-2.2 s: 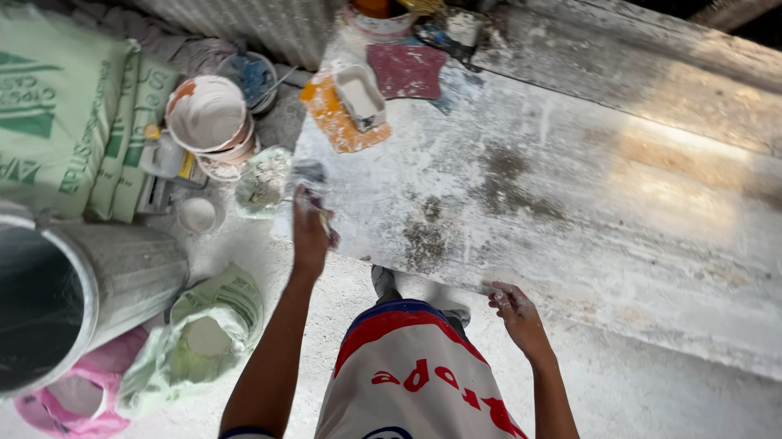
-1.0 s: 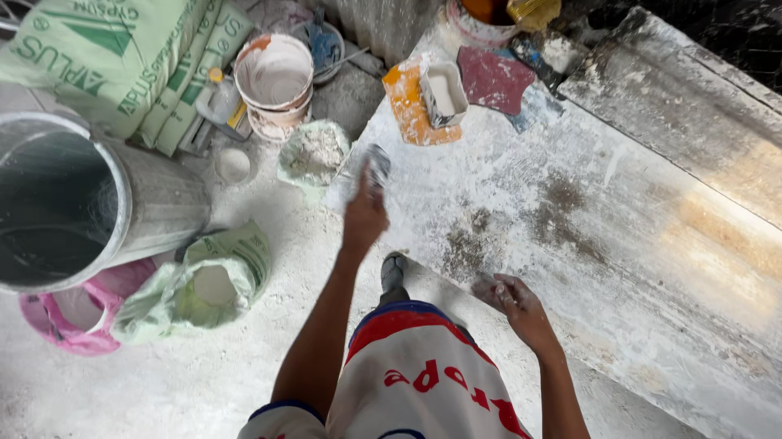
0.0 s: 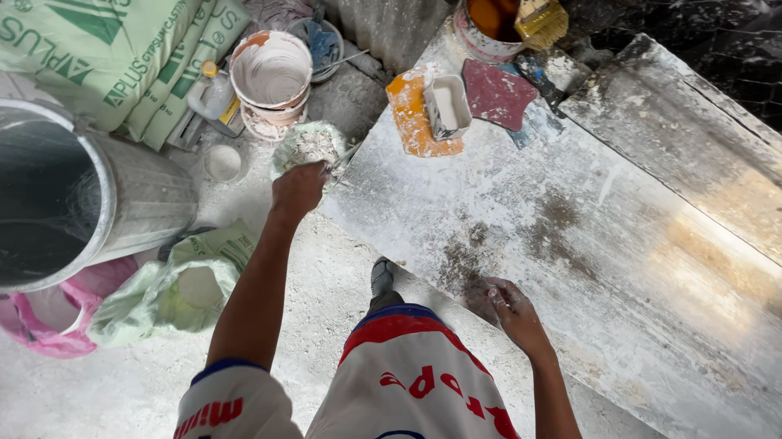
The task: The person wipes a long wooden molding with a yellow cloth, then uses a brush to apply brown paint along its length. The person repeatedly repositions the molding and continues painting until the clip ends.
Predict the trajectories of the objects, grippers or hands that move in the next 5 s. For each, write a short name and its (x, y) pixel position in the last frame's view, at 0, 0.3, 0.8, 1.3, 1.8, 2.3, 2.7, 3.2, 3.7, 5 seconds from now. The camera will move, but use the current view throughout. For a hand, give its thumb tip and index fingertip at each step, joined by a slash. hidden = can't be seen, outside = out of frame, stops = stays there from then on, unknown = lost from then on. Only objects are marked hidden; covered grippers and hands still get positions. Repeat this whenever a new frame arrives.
putty knife with purple handle: (328, 171) (327, 160) (361, 162) (371, 162) (371, 162) (371, 162) (376, 178) (401, 224) (365, 259) (365, 259)
flat orange scraper: (419, 117) (419, 117) (419, 117) (419, 117) (419, 117) (419, 117) (401, 139) (386, 128) (637, 376) outside
left hand: (327, 179)/(324, 173) (324, 173)/(322, 178) (363, 184)/(348, 168) (479, 280)/(480, 253) (423, 210)/(413, 185) (360, 131)/(352, 131) (359, 146)/(334, 136) (307, 120)/(298, 106) (388, 285)/(414, 281) (643, 354)/(649, 352)
right hand: (494, 298)/(488, 282) (495, 306)/(489, 291) (497, 310)/(491, 301) (501, 297)/(489, 305) (562, 298)/(540, 281) (453, 270)/(449, 262) (361, 215)/(376, 188) (412, 256)/(422, 236) (470, 306)/(469, 298) outside

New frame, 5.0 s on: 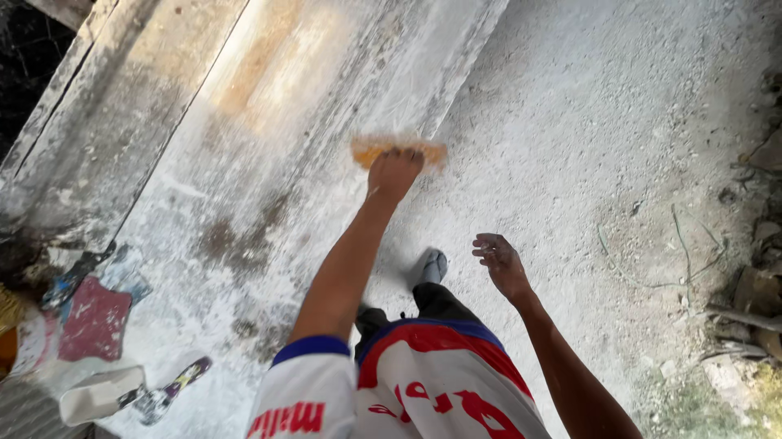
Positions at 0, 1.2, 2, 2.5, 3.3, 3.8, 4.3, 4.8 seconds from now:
flat orange scraper: (398, 151) (360, 154) (378, 165) (472, 95) (588, 119) outside outside outside
left hand: (410, 162)/(414, 155) (362, 178)/(378, 168) (374, 204)/(395, 188) (438, 137)/(453, 132) (531, 132)/(538, 124) (686, 24)/(686, 19) (671, 47)/(669, 43) (756, 42)/(719, 48)
right hand: (483, 249)/(479, 239) (420, 245)/(419, 234) (497, 255)/(498, 243) (628, 206)/(621, 199) (746, 149)/(734, 145) (729, 69)/(716, 65) outside outside

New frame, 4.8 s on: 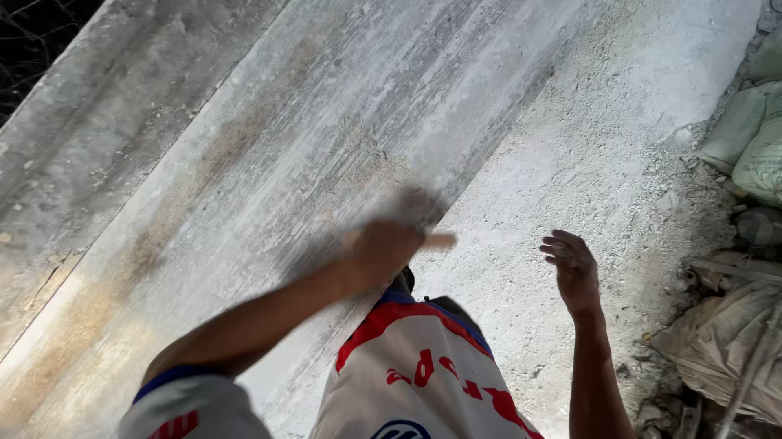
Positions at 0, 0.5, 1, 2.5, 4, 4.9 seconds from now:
flat orange scraper: (422, 240) (468, 134) (341, 189) (464, 147) (526, 84) (582, 14)
left hand: (417, 255)/(396, 257) (470, 151)/(470, 126) (334, 191)/(317, 186) (457, 162)/(473, 153) (524, 102)/(541, 91) (582, 34)/(578, 23)
right hand: (552, 249)/(550, 230) (539, 141)/(532, 130) (556, 97)/(545, 92) (580, 150)/(576, 145) (592, 129)/(588, 115) outside

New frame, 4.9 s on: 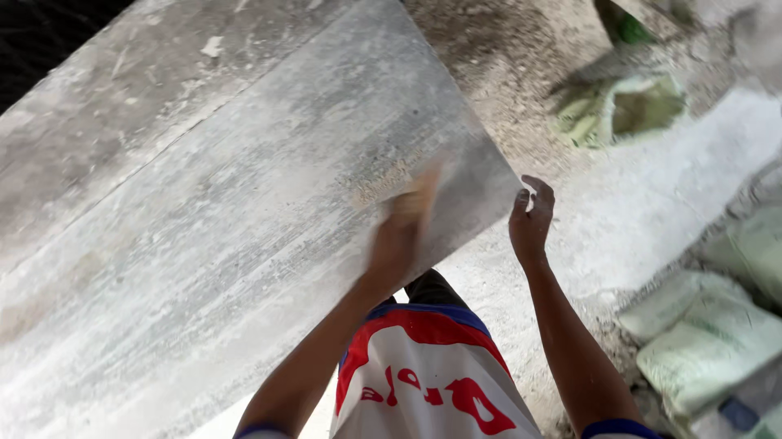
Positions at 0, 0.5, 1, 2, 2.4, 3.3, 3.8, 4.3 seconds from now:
flat orange scraper: (420, 201) (406, 160) (299, 271) outside outside outside outside outside
left hand: (412, 227)/(416, 208) (396, 157)/(388, 144) (284, 274)/(276, 258) outside outside outside outside outside
right hand: (524, 189)/(526, 178) (482, 163)/(495, 138) (431, 157)/(452, 126) (52, 379)/(65, 369) outside outside outside outside

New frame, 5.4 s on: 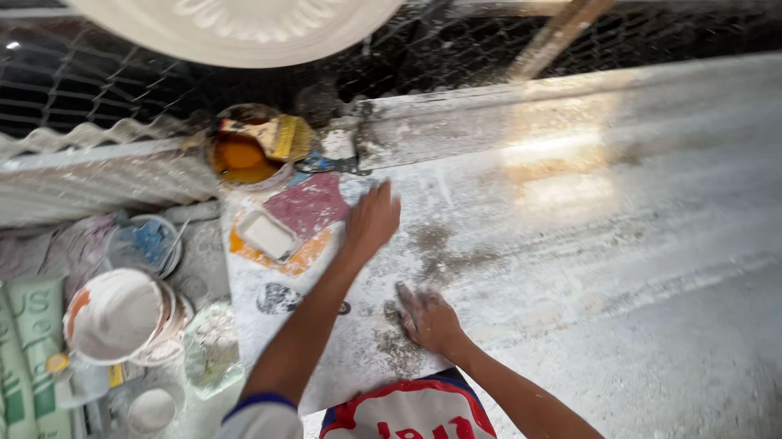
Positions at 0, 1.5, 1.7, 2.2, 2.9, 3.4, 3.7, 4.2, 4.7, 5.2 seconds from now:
long brown molding with gray back: (574, 116) (759, 272) (740, 281) (778, 286) outside (767, 277) (761, 279) (727, 277) (742, 323) (567, 295)
left hand: (395, 201)/(386, 184) (448, 324)/(456, 314) (479, 361)/(477, 362) (498, 360)/(491, 359) (543, 366)/(539, 362) (580, 368)/(563, 360) (545, 343)/(526, 334) (493, 345)/(474, 361) (473, 316)/(462, 338) (494, 286)/(479, 260)
right hand: (407, 313)/(406, 281) (686, 288)/(660, 277) (685, 287)/(665, 276) (688, 307)/(671, 307) (704, 304)/(687, 310) (657, 301)/(665, 301) (639, 301)/(660, 297) (633, 303)/(656, 296) (663, 299)/(683, 293) (509, 263)/(474, 263)

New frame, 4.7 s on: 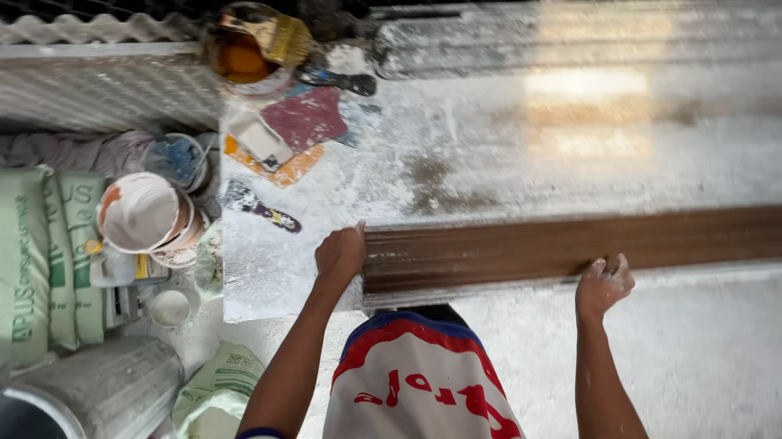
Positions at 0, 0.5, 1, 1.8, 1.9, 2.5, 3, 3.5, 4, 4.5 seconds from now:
long brown molding with gray back: (580, 248) (321, 152) stops
wide paintbrush with yellow bristles: (274, 37) (274, 37) (175, 46) (118, 28) (119, 25) (105, 19) (146, 29) (134, 21) outside outside
left hand: (362, 223)/(355, 246) (378, 192)/(368, 162) (142, 50)/(127, 47) outside/(81, 8) outside/(90, 14) outside (132, 11)/(119, 6) (120, 1)/outside outside outside
right hand: (596, 253)/(620, 251) (398, 170)/(373, 170) (337, 176)/(330, 172) (327, 167)/(323, 165) (324, 167)/(321, 165) (322, 164)/(322, 162) (324, 166)/(326, 163) (331, 165)/(332, 163) (362, 173)/(358, 169) (416, 233)/(416, 228)

